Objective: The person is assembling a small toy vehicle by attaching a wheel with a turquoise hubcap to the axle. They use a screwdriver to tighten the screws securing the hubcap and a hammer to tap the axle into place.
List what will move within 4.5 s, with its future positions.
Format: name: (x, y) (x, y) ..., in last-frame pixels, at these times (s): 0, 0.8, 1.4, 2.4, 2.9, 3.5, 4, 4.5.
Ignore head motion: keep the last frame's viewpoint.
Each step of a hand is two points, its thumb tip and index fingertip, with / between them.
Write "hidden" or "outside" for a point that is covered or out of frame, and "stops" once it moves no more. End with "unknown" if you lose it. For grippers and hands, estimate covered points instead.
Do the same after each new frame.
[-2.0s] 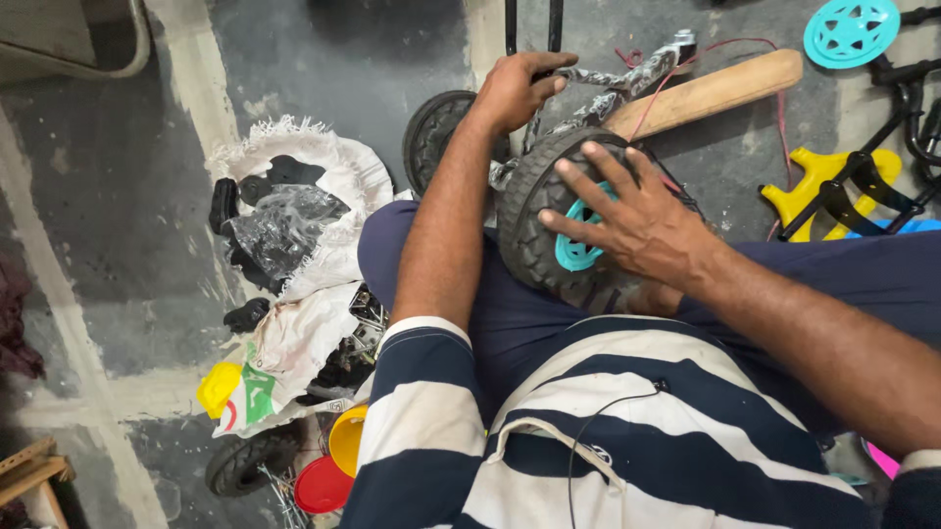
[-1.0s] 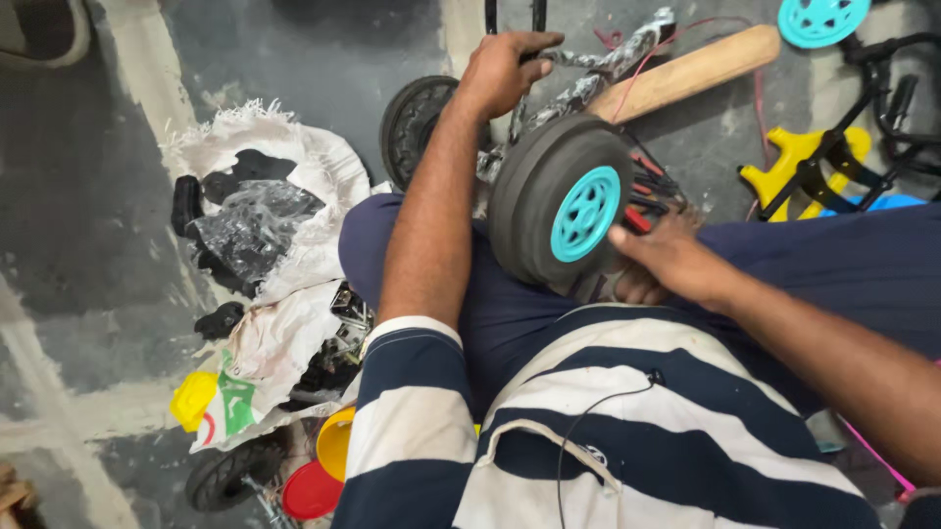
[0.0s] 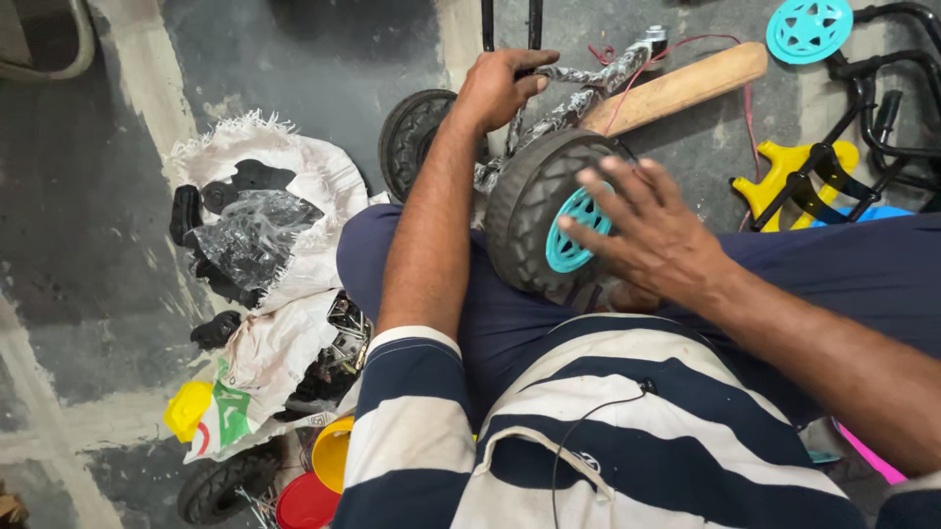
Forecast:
toy tricycle frame with black wheels: (526, 154) (525, 158) (511, 148) (513, 157) (488, 93) (459, 134) (464, 116) (462, 101)
left hand: (543, 82)/(551, 51) (538, 87)/(547, 56) (522, 74)/(488, 50) (504, 86)/(490, 108) (394, 50)/(411, 62) (325, 38)/(392, 50) (400, 63)/(417, 73) (461, 103)/(419, 75)
right hand: (598, 262)/(567, 207) (584, 258)/(556, 194) (642, 254)/(647, 245) (639, 228)/(652, 208) (575, 259)/(626, 147) (536, 147)/(562, 75) (547, 113)/(558, 54) (548, 130)/(571, 74)

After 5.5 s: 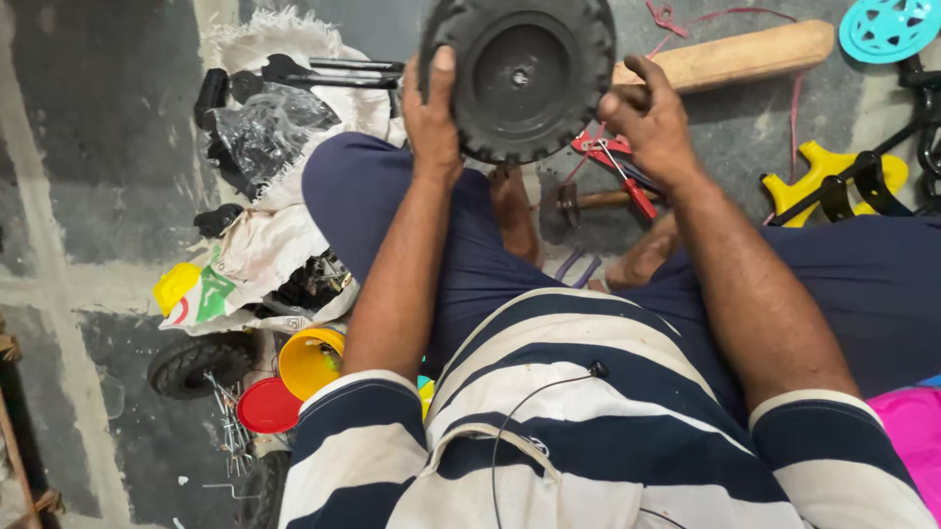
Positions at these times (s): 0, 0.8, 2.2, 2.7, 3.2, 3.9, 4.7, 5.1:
toy tricycle frame with black wheels: (503, 73) (499, 84) (511, 106) (480, 109) (481, 89) (493, 76) stops
turquoise hubcap: (891, 25) (891, 25) hidden (539, 151) (488, 156) (482, 106) (491, 103) (492, 97)
left hand: (443, 57)/(447, 46) (456, 112)/(399, 80) (481, 137)/(447, 97) (442, 81)/(446, 72) (442, 58)/(448, 50) (497, 130)/(457, 25) (495, 124)/(450, 27) (492, 125)/(445, 27)
right hand: (607, 101)/(630, 59) (694, 160)/(714, 144) unknown

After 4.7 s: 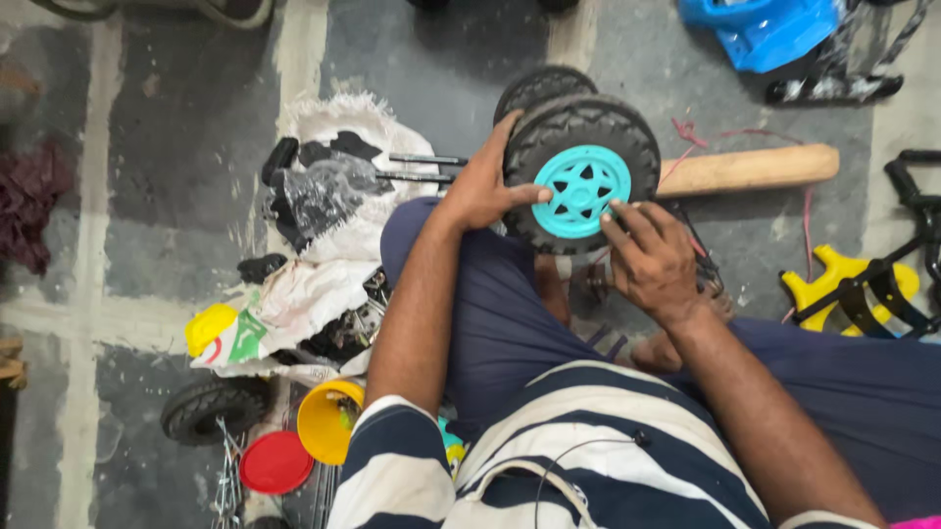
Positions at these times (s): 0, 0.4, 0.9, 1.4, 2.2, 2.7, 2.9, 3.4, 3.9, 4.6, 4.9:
toy tricycle frame with black wheels: (556, 154) (553, 152) (555, 147) (555, 145) (554, 160) (549, 157) (552, 158) (563, 151) (548, 158) (552, 162) (544, 177)
turquoise hubcap: (581, 193) (579, 189) (581, 187) (571, 180) (579, 195) (581, 194) (583, 194) (595, 184) (578, 193) (581, 206) (578, 216)
thin dark metal rod: (734, 229) (734, 229) (734, 229) (734, 229) (734, 229) (734, 229) (734, 229) (734, 229) (734, 229) (714, 252) (726, 261)
left hand: (552, 198)/(517, 110) (549, 198)/(512, 110) (549, 196)/(508, 107) (555, 176)/(512, 85) (554, 189)/(518, 107) (557, 188)/(535, 104) (558, 190)/(536, 105) (565, 179)/(540, 93) (547, 193)/(525, 107) (551, 204)/(530, 112) (552, 207)/(535, 123)
right hand: (615, 243)/(604, 216) (612, 243)/(603, 214) (613, 203)/(662, 153) (617, 188)/(651, 127) (619, 191)/(647, 119) (623, 191)/(652, 121) (623, 192)/(653, 122) (634, 185)/(668, 119) (733, 239)/(738, 232) (724, 282)/(727, 270) (717, 283)/(724, 279)

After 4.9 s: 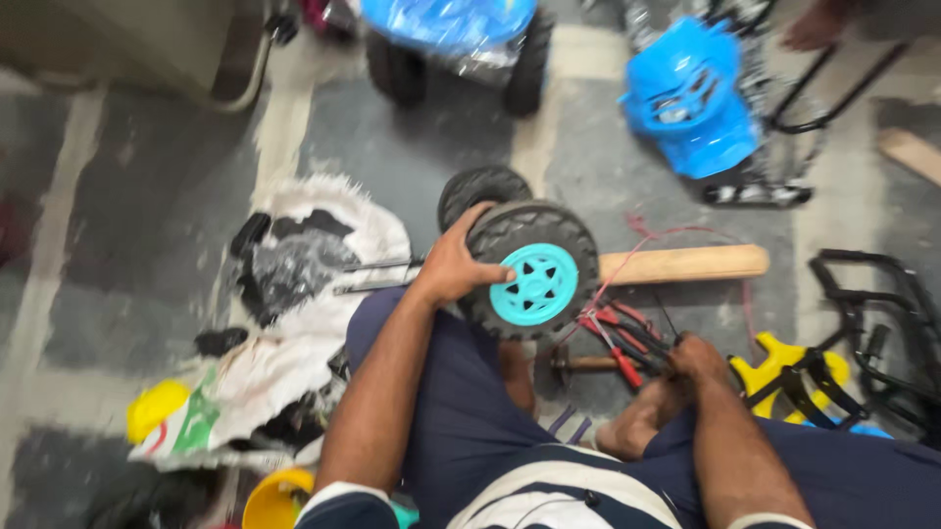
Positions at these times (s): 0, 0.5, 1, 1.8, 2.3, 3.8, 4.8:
toy tricycle frame with black wheels: (503, 250) (486, 249) (493, 246) (492, 244) (492, 245) (489, 241) (534, 218)
turquoise hubcap: (534, 284) (518, 274) (527, 268) (534, 271) (535, 272) (530, 267) (576, 253)
thin dark metal rod: (668, 320) (686, 332) (659, 306) (543, 267) (542, 269) hidden hidden
left hand: (512, 276)/(493, 204) (497, 271)/(468, 207) (506, 266)/(474, 201) (513, 270)/(484, 201) (513, 271)/(483, 201) (507, 262)/(475, 194) (563, 252)/(501, 176)
right hand: (670, 343)/(676, 339) (715, 318)/(698, 319) (640, 368)/(654, 298) (582, 325)/(558, 272) (589, 320)/(557, 266) (654, 326)/(638, 265) (565, 249)/(608, 193)

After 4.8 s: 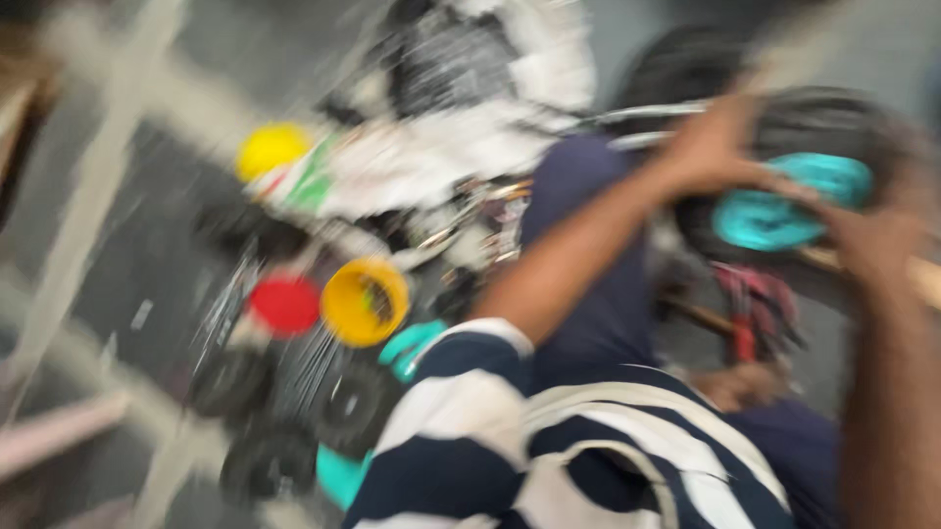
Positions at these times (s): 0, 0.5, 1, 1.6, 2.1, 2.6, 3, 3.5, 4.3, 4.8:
toy tricycle frame with black wheels: (765, 140) (730, 138) (693, 136) (704, 138) (704, 139) (707, 143) (709, 146) (800, 181) (733, 182) (737, 179)
turquoise hubcap: (791, 201) (777, 218) (761, 237) (773, 247) (774, 250) (776, 253) (778, 253) (835, 255) (765, 235) (765, 231)
white sack with green and red print: (404, 165) (404, 165) (404, 165) (378, 141) (398, 164) stops
left hand: (784, 193)/(757, 70) (482, 231)/(477, 220) (437, 216)/(441, 218) (463, 161)/(455, 156) (443, 213)/(443, 210) (444, 216)/(436, 215) (443, 217)/(438, 214) (464, 229)/(455, 218) (745, 218)/(754, 204) (730, 212)/(737, 195)

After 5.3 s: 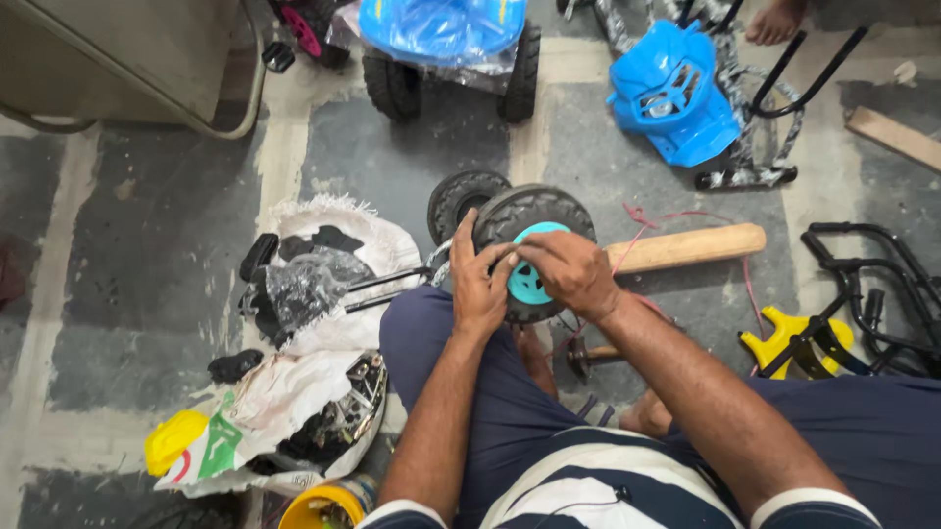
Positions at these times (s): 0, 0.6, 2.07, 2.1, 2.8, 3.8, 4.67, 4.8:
toy tricycle frame with black wheels: (507, 235) (519, 215) (512, 218) (512, 219) (529, 224) (535, 223) (529, 227) (528, 228)
turquoise hubcap: (535, 264) (553, 247) (533, 259) (534, 262) (560, 252) stops
red-handled screwdriver: (640, 331) (640, 331) hidden hidden (633, 325) (620, 250) (608, 253) (602, 253)
left hand: (517, 256)/(515, 245) (527, 247)/(535, 231) (515, 253)/(519, 240) (516, 251)/(518, 239) (544, 248)/(504, 182) (568, 239)/(524, 177) stops
right hand: (538, 259)/(522, 246) (551, 223)/(555, 215) (531, 231)/(541, 228) (530, 226)/(541, 225) (643, 330)/(652, 326) (634, 274)/(624, 251) (614, 279)/(615, 246) (619, 283)/(613, 256)

